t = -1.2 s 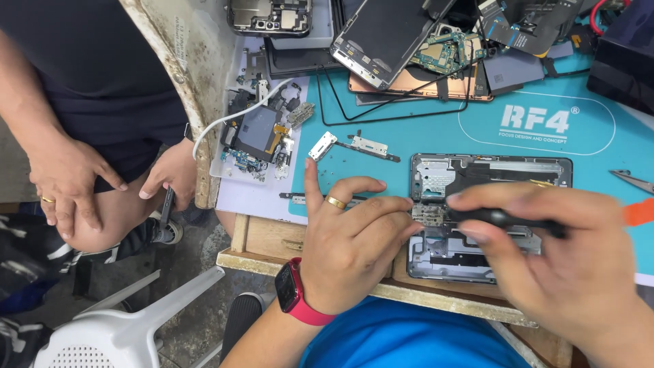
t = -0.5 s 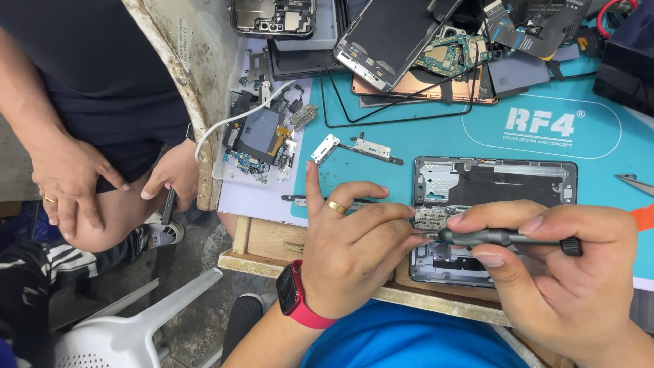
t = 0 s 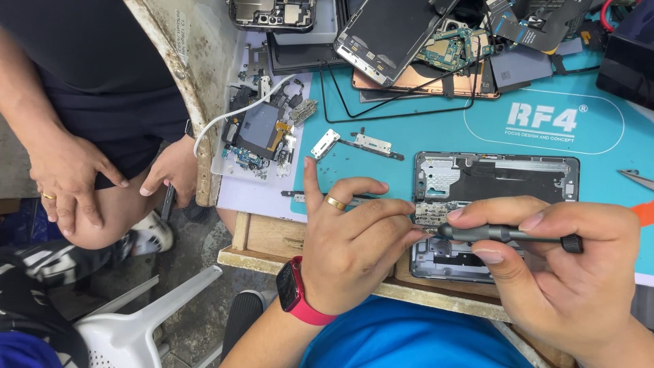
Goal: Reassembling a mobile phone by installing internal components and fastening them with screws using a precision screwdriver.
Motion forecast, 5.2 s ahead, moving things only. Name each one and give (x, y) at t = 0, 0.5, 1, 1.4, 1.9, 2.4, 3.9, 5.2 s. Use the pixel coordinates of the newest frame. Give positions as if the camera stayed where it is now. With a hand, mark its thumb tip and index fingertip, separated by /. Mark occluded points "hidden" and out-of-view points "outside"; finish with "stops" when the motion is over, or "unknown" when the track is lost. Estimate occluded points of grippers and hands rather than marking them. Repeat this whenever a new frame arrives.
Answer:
dark gray precision screwdriver: (505, 235) (519, 228) (494, 230) (515, 224) (516, 225) (500, 228) (459, 224) (522, 161)
left hand: (424, 228)/(406, 230) (451, 271)/(423, 200) (455, 288)/(425, 202) (429, 228)/(418, 231) (427, 228)/(416, 230) (458, 291)/(421, 206) (454, 271)/(424, 212) (400, 204)/(392, 196)
right hand: (488, 248)/(529, 220) (500, 240)/(556, 214) (474, 244)/(504, 211) (501, 240)/(546, 204) (501, 240)/(546, 204) (480, 242)/(507, 205) (442, 243)/(473, 221) (528, 172)/(564, 158)

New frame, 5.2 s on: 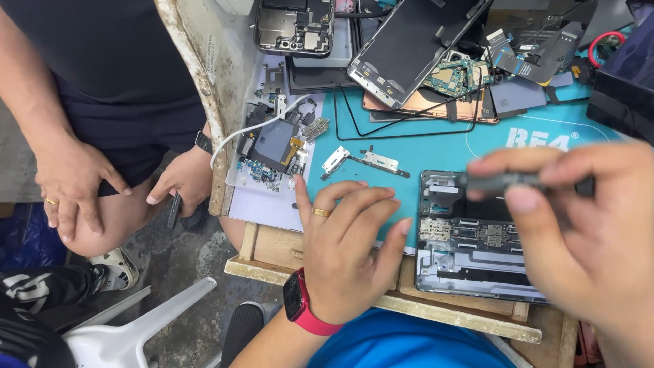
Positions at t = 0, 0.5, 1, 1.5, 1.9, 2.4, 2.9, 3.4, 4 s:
dark gray precision screwdriver: (519, 182) (505, 241) (504, 240) (501, 232) (507, 234) (509, 242) (508, 237) (489, 236) (463, 226)
left hand: (406, 218)/(398, 210) (418, 226)/(413, 232) (421, 228)/(413, 231) (391, 222)/(408, 213) (425, 231)/(413, 223) (421, 229)/(420, 234) (430, 236)/(422, 212) (413, 227)/(417, 221) (418, 236)/(420, 223)
right hand: (525, 192)/(557, 181) (512, 252)/(546, 240) (510, 252)/(541, 237) (500, 240)/(509, 205) (512, 244)/(518, 200) (515, 251)/(527, 213) (512, 247)/(524, 207) (489, 250)/(492, 207) (474, 236)/(465, 211)

